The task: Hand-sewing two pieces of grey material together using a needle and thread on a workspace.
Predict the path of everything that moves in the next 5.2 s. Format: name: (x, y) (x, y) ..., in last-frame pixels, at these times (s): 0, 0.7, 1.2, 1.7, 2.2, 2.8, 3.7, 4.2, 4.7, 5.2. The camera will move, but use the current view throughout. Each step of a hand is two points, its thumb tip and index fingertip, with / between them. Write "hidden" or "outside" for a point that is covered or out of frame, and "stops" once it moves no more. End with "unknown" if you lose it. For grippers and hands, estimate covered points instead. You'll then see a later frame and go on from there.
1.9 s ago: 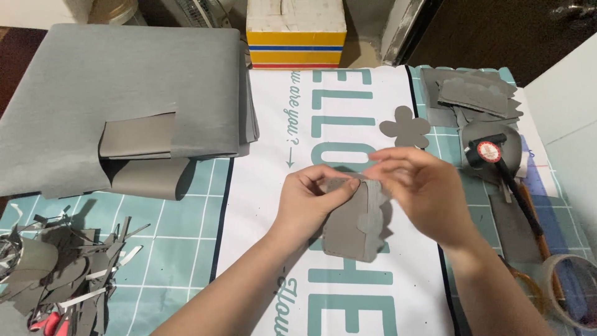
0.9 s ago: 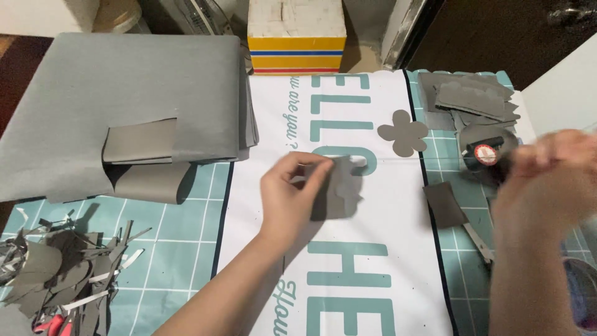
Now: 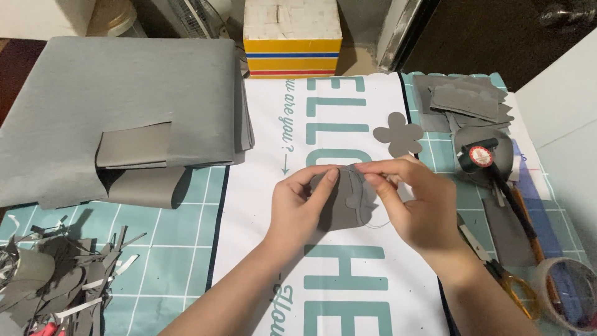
layered grey material with stitched edge: (342, 198) (341, 199) (344, 197) (346, 199) (348, 198) (351, 199) (349, 191) (359, 183) (359, 175) (349, 169)
needle and thread: (358, 170) (351, 179) (357, 175) (358, 174) (360, 174) (358, 176) (353, 178) (366, 188) (361, 183) (354, 182)
left hand: (339, 172)/(343, 168) (338, 170)/(348, 167) (340, 177)/(346, 165) (342, 178)/(348, 166) (342, 179)/(348, 165) (339, 188)/(344, 180) (341, 186)/(346, 174) (351, 192)/(367, 190) (353, 189)/(361, 185) (339, 189)/(353, 185)
right hand: (368, 174)/(365, 170) (358, 183)/(358, 179) (365, 179)/(366, 174) (366, 177)/(367, 175) (371, 177)/(369, 174) (368, 179)/(368, 179) (360, 183)/(362, 176) (369, 188)/(371, 184) (365, 184)/(365, 179) (357, 184)/(356, 179)

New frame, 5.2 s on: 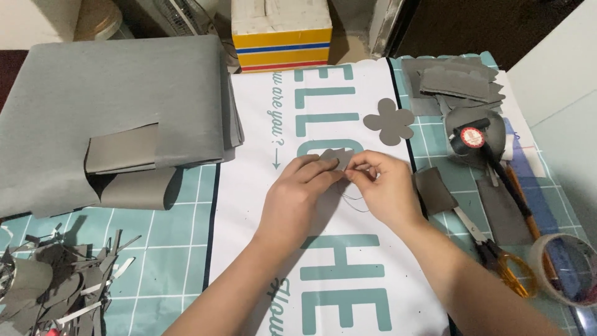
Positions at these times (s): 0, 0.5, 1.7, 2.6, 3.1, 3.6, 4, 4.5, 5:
layered grey material with stitched edge: (336, 159) (337, 158) (338, 168) (333, 181) (322, 179) (332, 186) (342, 209) (348, 219) (341, 238)
needle and thread: (345, 172) (348, 171) (345, 170) (344, 172) (331, 169) (358, 160) (354, 170) (382, 163) (430, 158)
left hand: (328, 179)/(341, 174) (329, 181)/(345, 173) (337, 185)/(347, 178) (330, 182)/(340, 176) (314, 169)/(320, 156) (324, 172)/(330, 164) (345, 190)/(347, 180) (351, 192)/(354, 181) (351, 209)/(346, 202)
right hand: (348, 173)/(346, 168) (353, 174)/(346, 170) (352, 175)/(345, 170) (348, 175)/(345, 171) (337, 175)/(337, 168) (365, 149)/(357, 151) (355, 160)/(345, 168) (397, 132)/(390, 141) (473, 121)/(464, 125)

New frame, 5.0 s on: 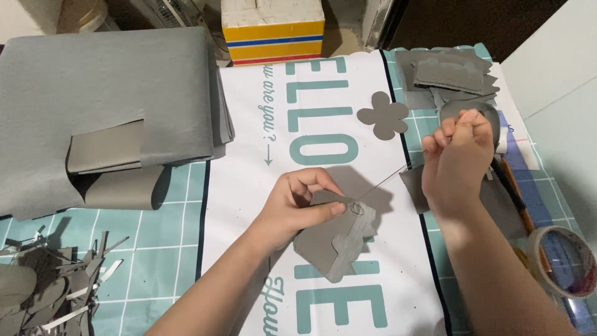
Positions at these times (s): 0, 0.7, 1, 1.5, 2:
layered grey material with stitched edge: (334, 239) (327, 260) (336, 229) (334, 225) (340, 222)
needle and thread: (424, 154) (442, 148) (413, 151) (348, 176) (355, 171)
left hand: (344, 208)/(339, 202) (343, 227)/(336, 217) (340, 202)/(334, 193) (336, 193)/(329, 185) (344, 196)/(338, 182)
right hand: (468, 116)/(459, 119) (492, 115)/(479, 116) (439, 106)/(432, 111) (353, 177)/(349, 189) (352, 159)/(358, 176)

